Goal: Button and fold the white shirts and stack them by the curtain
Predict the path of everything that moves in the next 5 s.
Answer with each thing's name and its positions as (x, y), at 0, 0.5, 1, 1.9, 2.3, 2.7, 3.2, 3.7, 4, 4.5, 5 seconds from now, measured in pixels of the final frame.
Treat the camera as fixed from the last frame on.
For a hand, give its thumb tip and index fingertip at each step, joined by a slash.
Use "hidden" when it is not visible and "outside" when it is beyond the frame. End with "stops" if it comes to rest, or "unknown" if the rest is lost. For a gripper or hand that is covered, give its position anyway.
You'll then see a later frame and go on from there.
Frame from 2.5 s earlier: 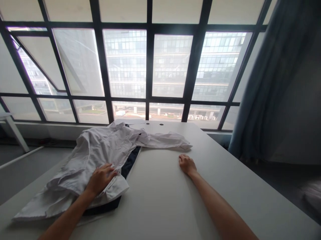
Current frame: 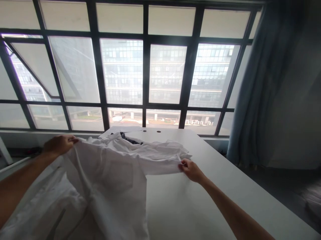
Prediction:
white button-up shirt: (113, 190) (105, 177) (90, 187) (87, 188) (87, 188) (87, 188) (88, 189) (114, 207) (122, 217) (139, 214) (165, 227)
left hand: (79, 137)/(76, 140) (112, 167)/(112, 159) (88, 177)/(80, 188) (158, 200)/(152, 208) (157, 201)/(151, 209) (139, 201)/(137, 194) (124, 189)/(122, 185) unknown
right hand: (179, 164)/(180, 166) (159, 166)/(158, 160) (176, 195)/(172, 186) (173, 202)/(171, 205) (174, 202)/(173, 205) (174, 203)/(172, 205) (174, 204)/(172, 207) (172, 188)/(168, 177) (170, 173)/(169, 176) (213, 169)/(219, 169) (182, 195)/(179, 187)

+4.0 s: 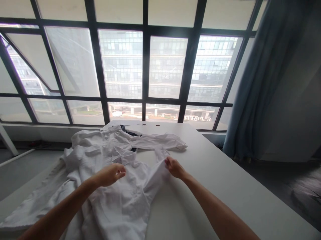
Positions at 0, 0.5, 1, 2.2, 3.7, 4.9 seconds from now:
white button-up shirt: (123, 193) (138, 192) (160, 201) (161, 207) (162, 202) (164, 202)
left hand: (126, 173)/(126, 175) (118, 167)/(121, 160) (137, 188)/(142, 177) (152, 179)/(151, 180) (165, 179)/(163, 184) (166, 178)/(163, 184)
right hand: (166, 160)/(165, 163) (205, 157)/(211, 157) (177, 179)/(174, 172) (163, 186)/(167, 187) (166, 178)/(166, 181) (165, 179)/(165, 182)

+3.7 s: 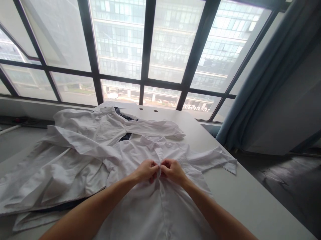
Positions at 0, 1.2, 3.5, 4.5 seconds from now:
white button-up shirt: (156, 193) (158, 194) (157, 182) (156, 187)
left hand: (161, 168)/(158, 173) (162, 168)/(158, 173) (156, 156)/(156, 156) (158, 152)/(158, 156)
right hand: (162, 168)/(161, 170) (161, 169)/(160, 171) (161, 156)/(161, 156) (158, 154)/(158, 155)

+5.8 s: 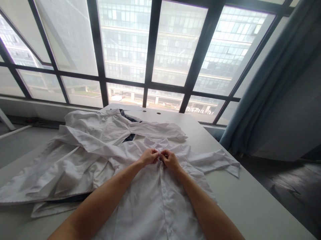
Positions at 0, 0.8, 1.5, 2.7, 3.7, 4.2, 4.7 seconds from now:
white button-up shirt: (160, 187) (159, 187) (159, 187) (158, 186) (159, 186) (157, 178) (159, 172)
left hand: (160, 153)/(160, 157) (163, 152)/(160, 157) (162, 153)/(159, 158) (158, 154)/(159, 157) (157, 153)/(157, 151) (138, 144)/(137, 141) (133, 135)/(132, 134)
right hand: (160, 155)/(161, 156) (159, 155)/(158, 155) (159, 156)/(159, 157) (160, 156)/(158, 156) (160, 153)/(159, 156) (182, 149)/(183, 145) (190, 141)/(192, 144)

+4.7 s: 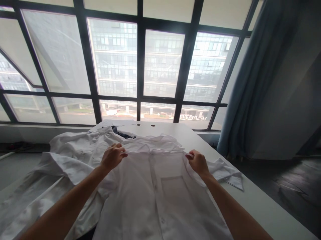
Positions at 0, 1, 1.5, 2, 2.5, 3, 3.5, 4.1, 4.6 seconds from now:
white button-up shirt: (156, 197) (151, 197) (151, 203) (151, 199) (151, 202) (150, 202) (152, 206) (152, 208) (151, 201)
left hand: (126, 154)/(125, 154) (135, 186)/(136, 175) (103, 153)/(105, 163) (99, 147)/(103, 149) (128, 185)/(136, 181) (120, 179)/(131, 166) (128, 171)/(130, 163) (127, 168)/(132, 168) (139, 160)/(141, 161)
right hand: (187, 155)/(189, 157) (172, 179)/(172, 169) (172, 186)/(174, 173) (172, 186)/(174, 174) (171, 177)/(170, 166) (172, 170)/(168, 168) (182, 208)/(180, 205) (203, 181)/(195, 178) (181, 203)/(182, 193)

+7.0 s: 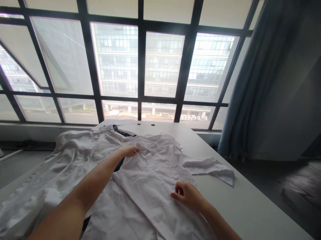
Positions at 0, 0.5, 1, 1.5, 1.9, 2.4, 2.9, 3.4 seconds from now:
white button-up shirt: (148, 190) (148, 191) (148, 195) (148, 197) (147, 197) (147, 197) (146, 205) (143, 217)
left hand: (134, 155)/(140, 151) (130, 148)/(132, 148) (131, 152)/(131, 150) (138, 162)/(137, 154) (132, 162)/(130, 155) (136, 158)/(135, 151) (139, 164)/(137, 157) (139, 187)/(142, 177)
right hand: (173, 194)/(177, 195) (179, 206)/(185, 205) (180, 205)/(181, 200) (152, 213)/(151, 187) (151, 224)/(150, 192) (151, 194)/(152, 177) (155, 192)/(157, 176) (158, 184)/(160, 172)

